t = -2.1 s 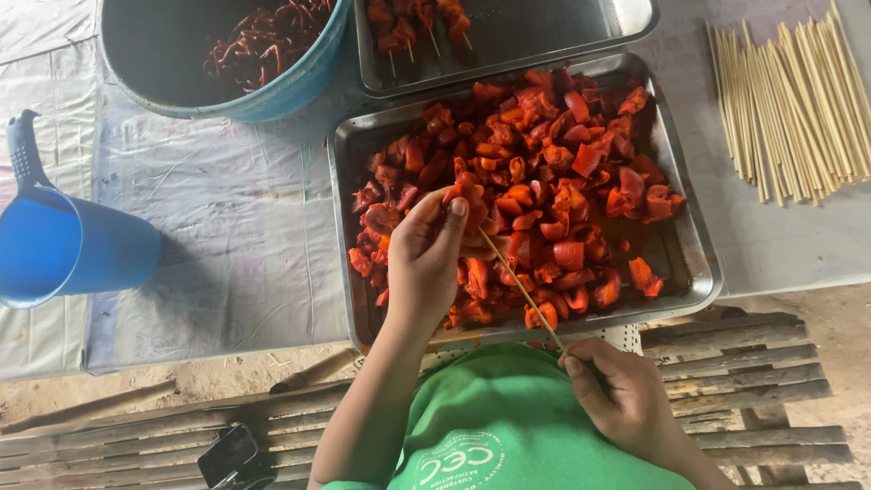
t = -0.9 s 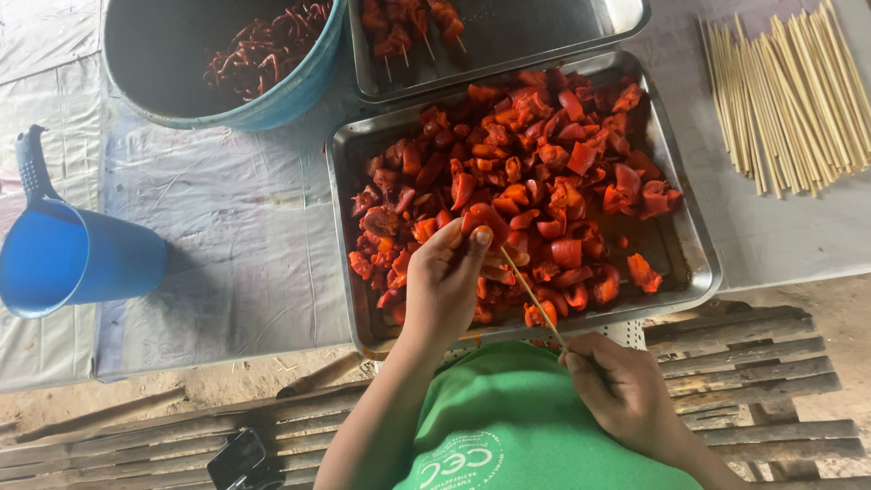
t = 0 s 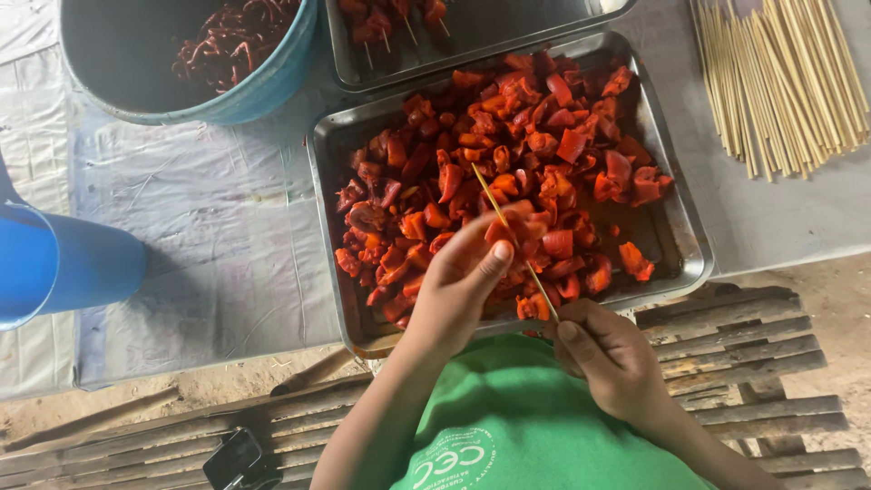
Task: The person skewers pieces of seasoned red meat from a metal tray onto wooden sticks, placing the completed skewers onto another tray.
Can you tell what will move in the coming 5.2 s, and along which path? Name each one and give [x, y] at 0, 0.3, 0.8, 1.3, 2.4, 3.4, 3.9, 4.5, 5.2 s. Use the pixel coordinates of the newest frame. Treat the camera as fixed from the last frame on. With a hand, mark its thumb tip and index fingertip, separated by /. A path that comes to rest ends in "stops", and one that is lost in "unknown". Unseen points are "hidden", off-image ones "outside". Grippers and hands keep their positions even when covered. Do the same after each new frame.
wooden skewer: [516, 245] [511, 249] [506, 244] [578, 212] [624, 200] [509, 266] [513, 267] [520, 263] [510, 272]
red meat piece: [504, 234] [519, 247] [522, 263] [586, 247] [625, 235] [531, 293] [534, 293] [535, 288] [522, 288]
orange-red meat piece: hidden hidden hidden hidden hidden [445, 184] [449, 183] [468, 197] [475, 214]
left hand: [504, 243]/[522, 211] [500, 204]/[526, 231] [495, 232]/[530, 260] [532, 215]/[553, 218] [539, 204]/[528, 205] [432, 180]/[450, 169] [440, 194]/[449, 174] [472, 212]/[478, 200] [446, 188]/[490, 208]
right hand: [567, 329]/[551, 339] [561, 331]/[549, 345] [553, 325]/[532, 330] [604, 307]/[589, 310] [631, 303]/[614, 305] [563, 345]/[557, 351] [567, 343]/[558, 348] [563, 333]/[555, 332] [554, 338]/[546, 340]

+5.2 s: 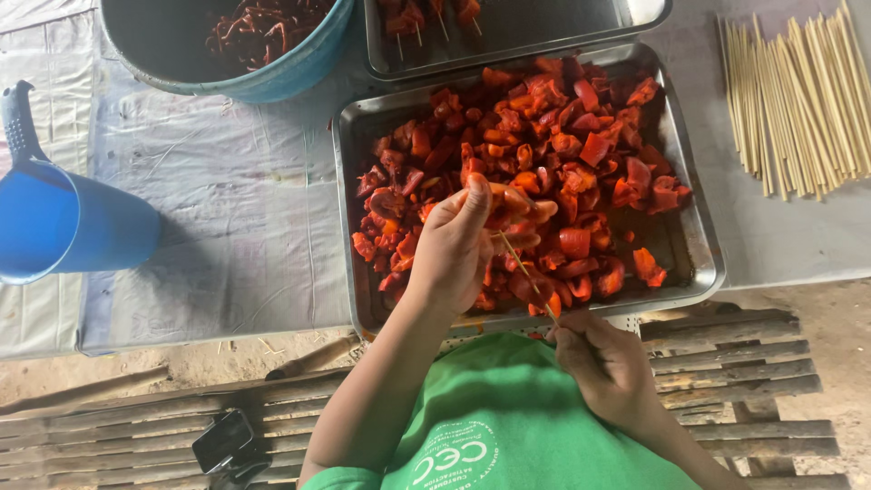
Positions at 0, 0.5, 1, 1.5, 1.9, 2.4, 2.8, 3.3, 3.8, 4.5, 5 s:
wooden skewer: [524, 269] [525, 247] [692, 219] [683, 222] [689, 227] [679, 222] [681, 223] [617, 247] [653, 226] [602, 229] [523, 256]
red meat piece: [535, 287] [539, 280] [686, 251] [684, 259] [689, 262] [680, 260] [681, 260] [627, 275] [658, 261] [613, 262] [549, 287]
orange-red meat piece: [498, 208] [540, 239] [693, 208] [683, 217] [688, 221] [678, 218] [681, 218] [614, 238] [651, 220] [599, 222] [523, 254]
red meat piece: hidden hidden hidden hidden hidden hidden hidden hidden [515, 311] [508, 266] [482, 170]
left hand: [472, 180]/[514, 203] [528, 213]/[571, 240] [505, 190]/[510, 201] [590, 213]/[619, 197] [545, 223]/[565, 212] [575, 253]/[588, 228] [560, 240]/[559, 218] [522, 251]/[520, 241] [502, 317]/[519, 286] [511, 263]/[524, 255] [470, 154]/[493, 160]
right hand: [563, 339]/[554, 340] [563, 334]/[558, 327] [682, 311]/[671, 312] [691, 320]/[679, 323] [699, 323]/[685, 326] [690, 319]/[675, 321] [689, 318]/[676, 321] [649, 334]/[635, 337] [676, 320]/[661, 323] [639, 321]/[622, 329] [583, 335]/[576, 342]

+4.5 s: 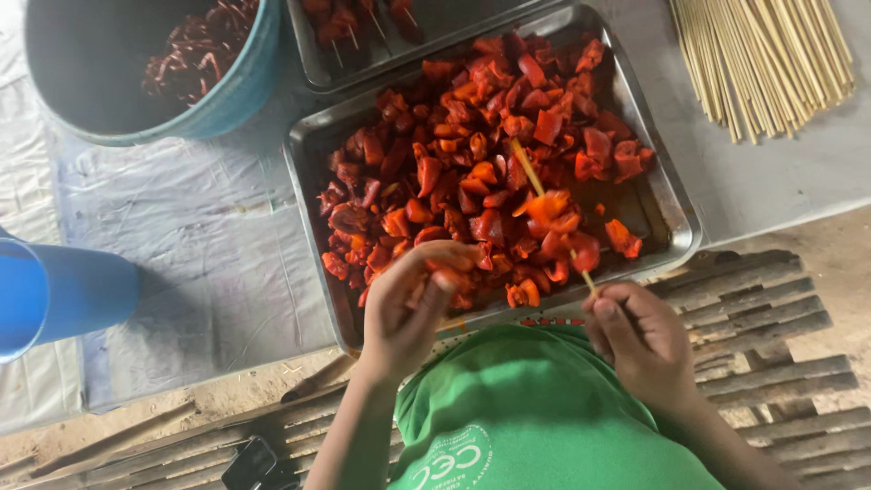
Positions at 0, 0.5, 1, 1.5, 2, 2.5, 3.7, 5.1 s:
wooden skewer: [555, 218] [483, 256] [482, 253] [493, 250] [491, 248] [492, 250] [507, 230] [495, 216]
red meat piece: [572, 249] [513, 284] [509, 280] [513, 276] [511, 273] [514, 276] [524, 259] [517, 255]
orange-red meat piece: [551, 211] [483, 255] [481, 253] [490, 249] [487, 246] [489, 250] [494, 226] [482, 203]
red meat piece: [449, 278] [417, 181] [414, 174] [435, 184] [433, 206] [441, 220] [477, 189] [461, 167]
left hand: [450, 274]/[464, 263] [402, 167]/[426, 170] [418, 172]/[432, 171] [442, 181]/[468, 190] [399, 154]/[435, 152] [399, 172]/[453, 156] [476, 235]/[475, 210] [480, 222]/[480, 197]
right hand: [604, 305]/[591, 315] [552, 328]/[548, 335] [549, 324]/[541, 332] [543, 323]/[537, 322] [542, 323]/[536, 315] [538, 323]/[538, 312] [567, 304]/[548, 315] [548, 294]/[536, 301]

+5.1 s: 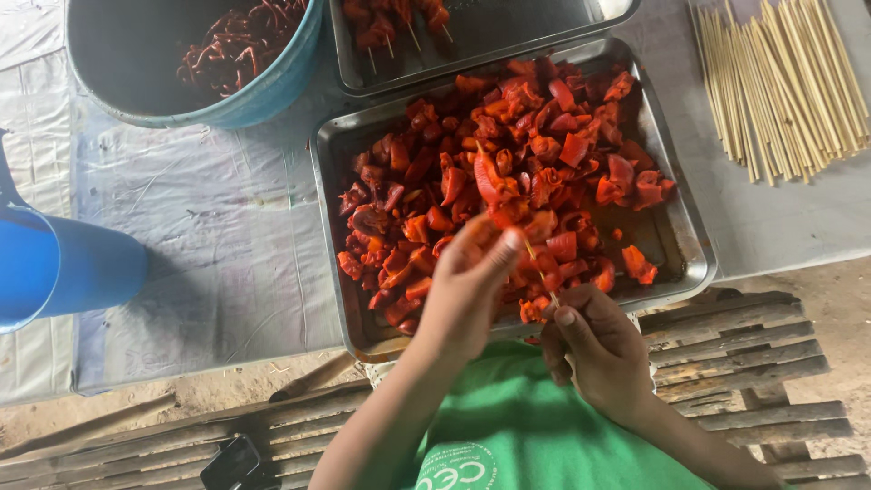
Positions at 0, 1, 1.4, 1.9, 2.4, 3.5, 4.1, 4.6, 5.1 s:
wooden skewer: [520, 229] [505, 225] [494, 233] [504, 243] [547, 236] [703, 211] [540, 231] [504, 255] [502, 253]
red meat piece: [539, 269] [526, 268] [520, 269] [528, 279] [568, 280] [704, 261] [572, 269] [542, 288] [542, 288]
orange-red meat piece: [512, 215] [502, 227] [498, 239] [510, 250] [554, 251] [704, 230] [549, 245] [518, 267] [517, 267]
red meat piece: [490, 177] [471, 173] [452, 185] [481, 213] [537, 224] [697, 189] [520, 220] [487, 244] [486, 244]
orange-red meat piece: [638, 264] [638, 264] [638, 264] [638, 264] [638, 264] [623, 247] [446, 191] [421, 178] [416, 180]
left hand: [509, 233]/[509, 209] [513, 234]/[510, 196] [456, 206]/[471, 170] [494, 216]/[520, 220] [510, 228]/[536, 203] [625, 262]/[617, 241] [464, 197]/[449, 185] [413, 170]/[436, 154] [411, 179]/[423, 148]
right hand: [568, 310]/[555, 316] [553, 322]/[534, 332] [561, 322]/[544, 329] [564, 329]/[546, 338] [592, 324]/[573, 333] [718, 318]/[689, 319] [611, 309]/[585, 316] [582, 317]/[561, 334] [581, 319]/[560, 331]

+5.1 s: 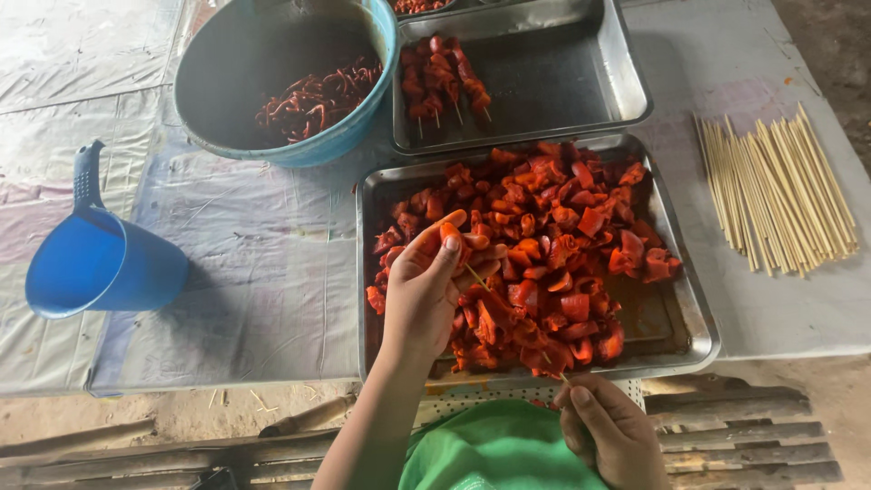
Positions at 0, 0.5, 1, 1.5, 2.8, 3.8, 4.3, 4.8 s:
wooden skewer: [512, 318] [515, 316] [514, 316] [516, 315] [516, 317] [491, 93] [504, 87] [504, 87]
red meat piece: [546, 357] [546, 354] [540, 355] [539, 354] [533, 361] [496, 109] [504, 92] [504, 92]
orange-red meat piece: [524, 333] [524, 331] [522, 331] [524, 330] [525, 333] [490, 90] [502, 74] [502, 74]
red meat piece: [498, 308] [502, 308] [501, 308] [505, 305] [510, 303] [487, 76] [491, 68] [491, 68]
orange-red meat piece: [453, 238] [455, 236] [459, 244] [477, 252] [499, 256] [482, 57] [498, 48] [498, 48]
left hand: [450, 237]/[462, 214] [457, 241]/[463, 210] [465, 250]/[466, 214] [487, 267]/[476, 221] [497, 269]/[502, 253] [364, 275]/[368, 249] [379, 293]/[390, 279] [487, 299]/[487, 281]
right hand: [581, 391]/[561, 401] [580, 390]/[560, 398] [570, 393]/[553, 402] [567, 392]/[546, 399] [551, 404]/[542, 421] [525, 126]/[526, 126] [620, 136]/[641, 152] [759, 247]/[767, 254]

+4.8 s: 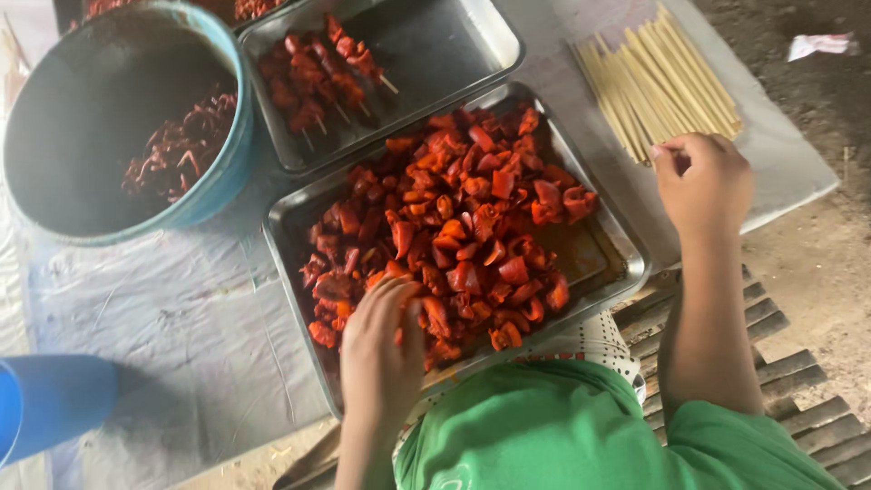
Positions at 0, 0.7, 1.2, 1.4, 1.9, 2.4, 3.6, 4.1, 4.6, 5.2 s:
wooden skewer: hidden hidden [680, 92] [696, 72] [755, 124] [746, 126] [464, 348] [467, 340] [476, 333] [460, 304]
red meat piece: hidden hidden hidden hidden hidden [372, 306] [379, 292] [394, 293] [428, 299] [459, 293]
left hand: [409, 305]/[405, 285] [435, 334]/[420, 294] [411, 322]/[408, 277] [415, 322]/[399, 280] [404, 314]/[401, 292] [378, 310]/[375, 299] [372, 288]/[395, 266] [386, 289]/[409, 278] [424, 296]/[450, 291] [464, 308]/[472, 279]
right hand: [661, 151]/[670, 156] [666, 161]/[679, 169] [701, 174]/[700, 172] [711, 157]/[720, 162] [747, 153]/[736, 161] [749, 152]/[732, 174] [527, 397]/[522, 411] [528, 394]/[524, 406] [523, 382]/[515, 393] [512, 367]/[497, 378]

